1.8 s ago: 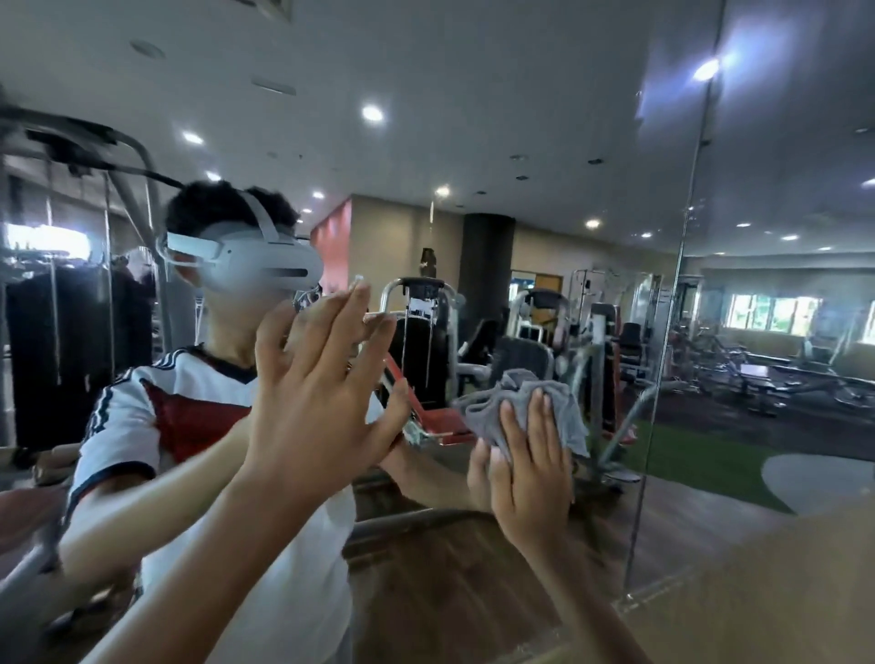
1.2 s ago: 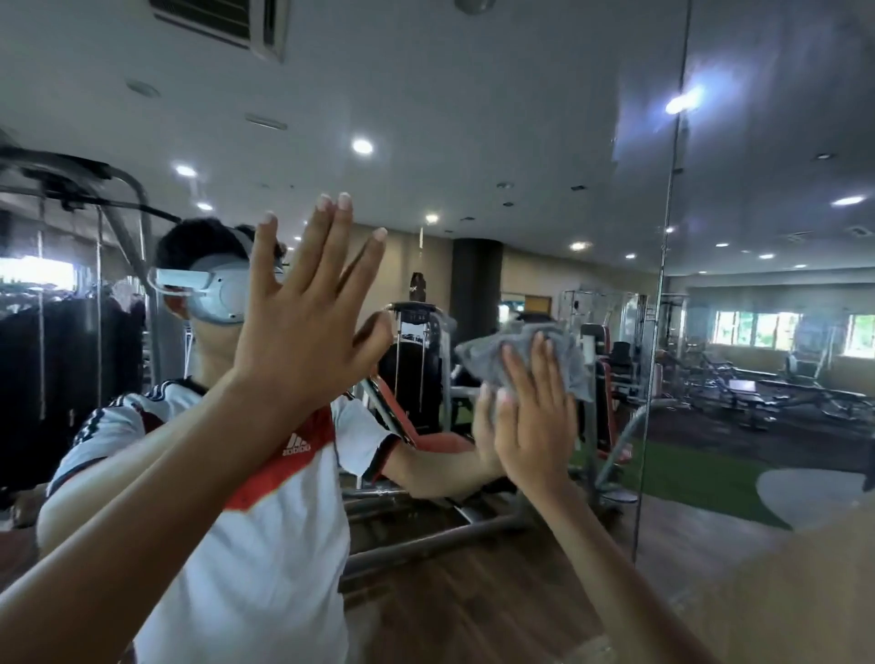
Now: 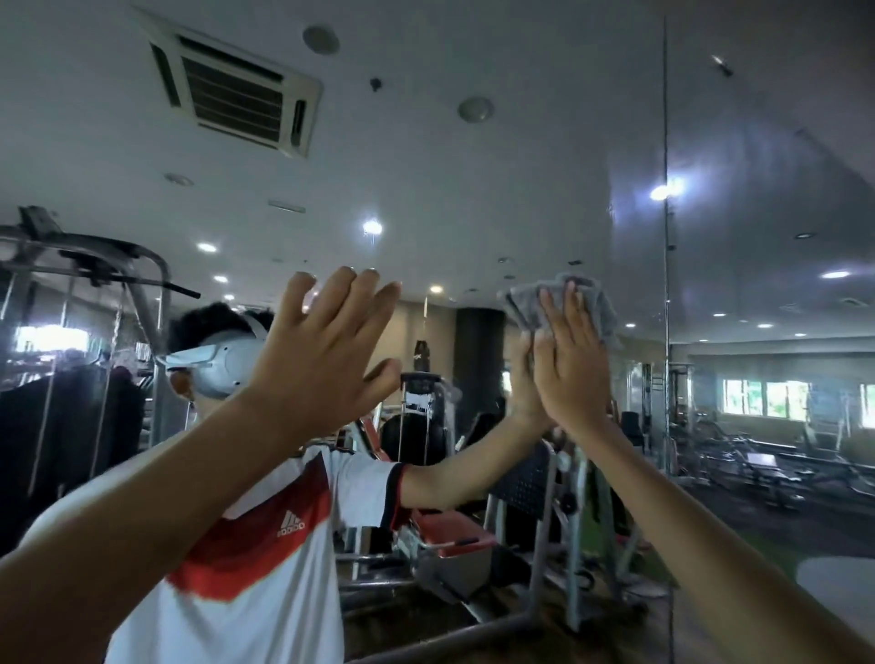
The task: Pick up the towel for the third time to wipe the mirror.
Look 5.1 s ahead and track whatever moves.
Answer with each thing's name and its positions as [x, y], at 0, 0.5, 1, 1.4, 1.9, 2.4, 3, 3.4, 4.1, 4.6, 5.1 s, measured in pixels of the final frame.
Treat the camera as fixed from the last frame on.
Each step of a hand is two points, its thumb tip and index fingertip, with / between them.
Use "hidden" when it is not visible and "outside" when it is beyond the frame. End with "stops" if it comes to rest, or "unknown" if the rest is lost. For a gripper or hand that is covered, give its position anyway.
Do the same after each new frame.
grey towel: [561, 311] [557, 263] [553, 233] [490, 198] [488, 147] [479, 99] [408, 61] [475, 86] [370, 129] [391, 170] [374, 139]
left hand: [385, 345]/[367, 279] [382, 280]/[376, 228] [397, 192]/[385, 121] [399, 188]/[392, 117] [390, 179]/[348, 81] [353, 176]/[337, 101] [302, 152]/[279, 86] [284, 195]/[264, 123] [275, 200]/[245, 111] [258, 250]/[230, 167] [255, 266]/[230, 182]
right hand: [547, 324]/[548, 288] [543, 284]/[540, 248] [540, 260]/[536, 219] [471, 231]/[465, 185] [475, 172]/[470, 126] [459, 113]/[459, 69] [388, 78]/[382, 28] [454, 86]/[463, 48] [355, 155]/[344, 104] [376, 208]/[360, 151] [357, 163]/[364, 107]

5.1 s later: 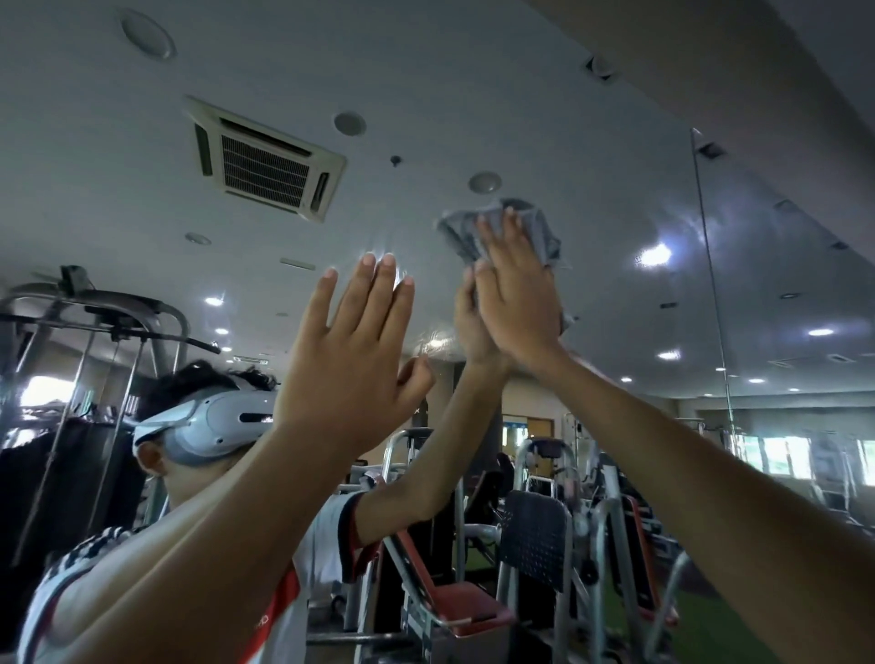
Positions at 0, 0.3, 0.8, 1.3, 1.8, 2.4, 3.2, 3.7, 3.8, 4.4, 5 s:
grey towel: [502, 237] [553, 350] [557, 405] [527, 481] [522, 532] [551, 638] [622, 616] outside outside outside outside
left hand: [419, 348]/[395, 275] [417, 376]/[393, 297] [417, 404]/[397, 326] [405, 471]/[389, 388] [403, 537]/[387, 445] [398, 613]/[379, 514] outside/[364, 595] outside outside outside outside
right hand: [489, 257]/[492, 210] [543, 378]/[538, 331] [550, 429]/[541, 384] [519, 515]/[506, 466] [512, 574]/[505, 515] outside/[531, 607] [598, 628]/[614, 580] outside outside outside outside

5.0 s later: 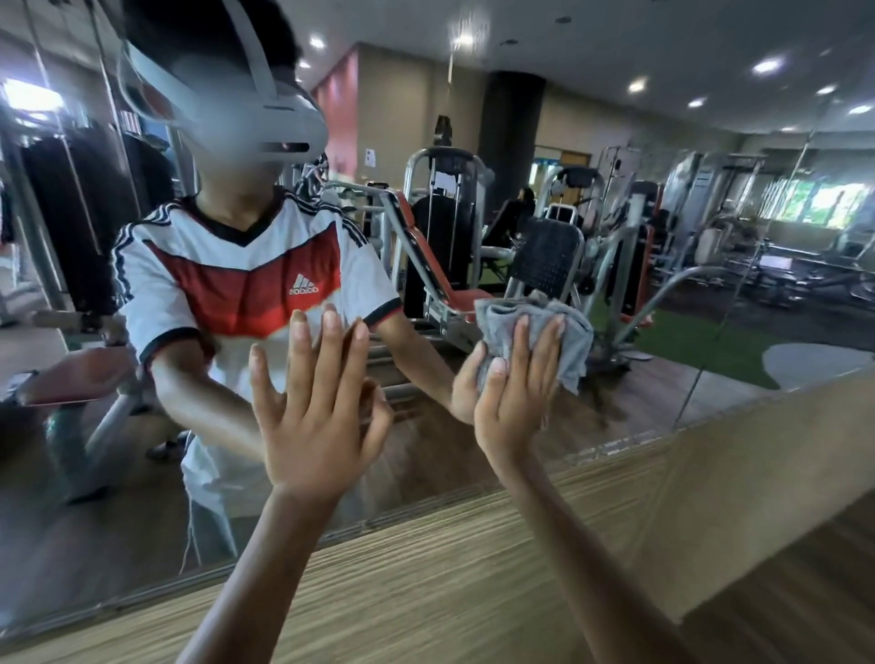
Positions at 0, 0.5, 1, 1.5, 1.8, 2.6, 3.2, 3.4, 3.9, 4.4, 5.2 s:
grey towel: [535, 338] [582, 355] [571, 308] [596, 206] [516, 128] outside outside outside outside outside outside
left hand: [366, 381]/[347, 322] [363, 382]/[349, 323] [371, 367]/[357, 314] [313, 208]/[297, 128] [328, 75]/outside outside outside outside outside outside outside
right hand: [509, 350]/[533, 315] [557, 354]/[577, 332] [546, 317]/[574, 281] [569, 208]/[594, 170] [489, 178]/[491, 109] outside outside outside outside outside outside

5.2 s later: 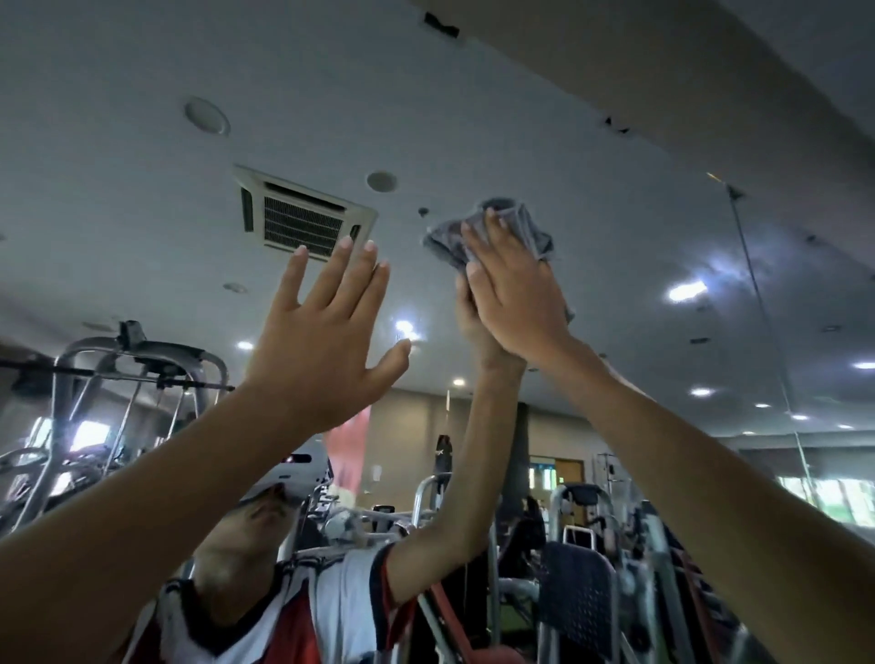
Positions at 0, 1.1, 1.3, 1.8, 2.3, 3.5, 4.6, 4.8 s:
grey towel: [491, 238] [489, 362] [505, 499] [473, 541] [463, 622] outside outside outside
left hand: [405, 334]/[372, 262] [344, 434]/[331, 352] [337, 450]/[325, 365] [310, 516]/[299, 419] [291, 614]/[282, 499] outside outside outside
right hand: [476, 259]/[470, 221] [467, 382]/[473, 336] [500, 534]/[487, 471] [461, 590]/[449, 518] outside/[433, 603] outside outside outside

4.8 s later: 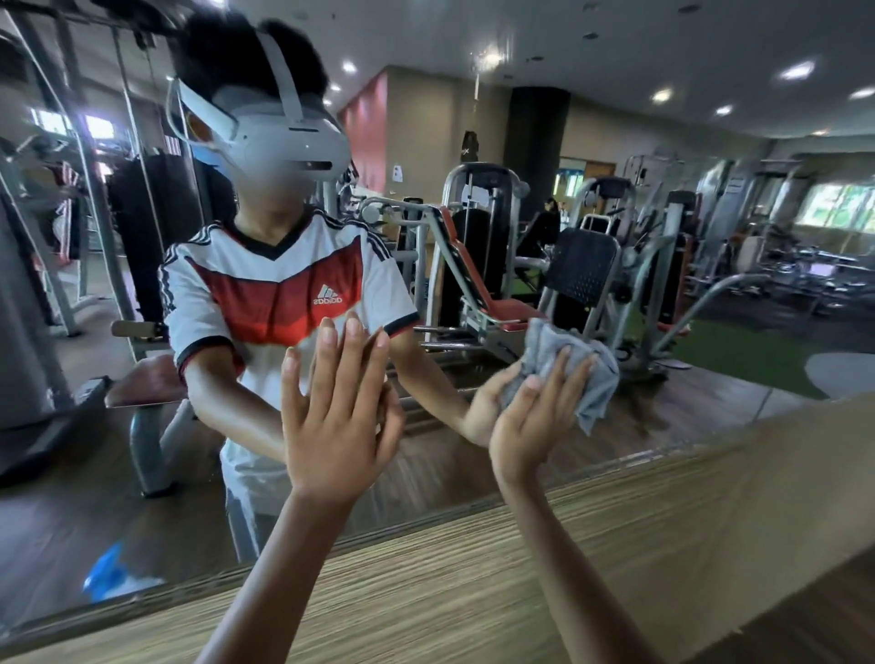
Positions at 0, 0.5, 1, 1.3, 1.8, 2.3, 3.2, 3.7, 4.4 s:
grey towel: [563, 371] [566, 384] [573, 367] [487, 412] [483, 361] [484, 251] outside outside outside
left hand: [381, 384]/[368, 331] [380, 389]/[370, 334] [378, 393]/[369, 337] [379, 392]/[368, 339] [375, 400]/[372, 341] [347, 321]/[337, 262] outside outside outside
right hand: [543, 371]/[564, 348] [536, 385]/[567, 364] [543, 372]/[572, 344] [468, 434]/[468, 392] [462, 382]/[466, 337] [455, 281]/[460, 228] outside outside outside

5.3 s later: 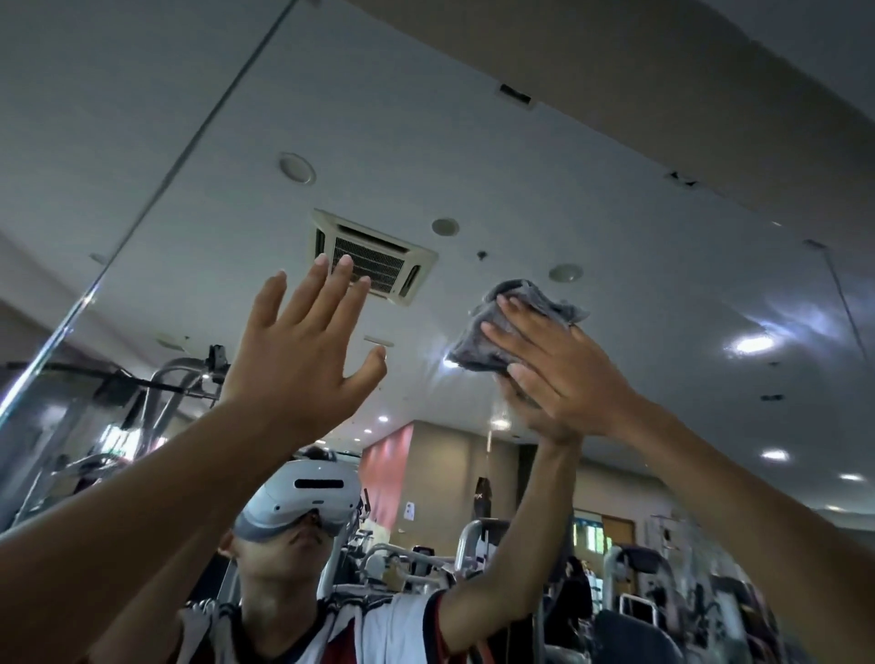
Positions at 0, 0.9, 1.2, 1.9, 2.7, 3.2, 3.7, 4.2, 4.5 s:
grey towel: [514, 329] [508, 281] [493, 388] [536, 361] [453, 553] [469, 605] [460, 637] [501, 606] outside
left hand: [376, 347]/[350, 278] [358, 357]/[347, 296] [356, 371]/[345, 307] [345, 449]/[332, 368] [327, 538]/[311, 437] outside/[299, 553] outside/[290, 589] outside/[275, 635] outside
right hand: [513, 363]/[488, 318] [483, 302]/[483, 261] [492, 428]/[462, 379] [525, 392]/[513, 341] [413, 617]/[386, 548] [433, 645]/[425, 567] outside/[414, 602] [459, 640]/[474, 561] outside

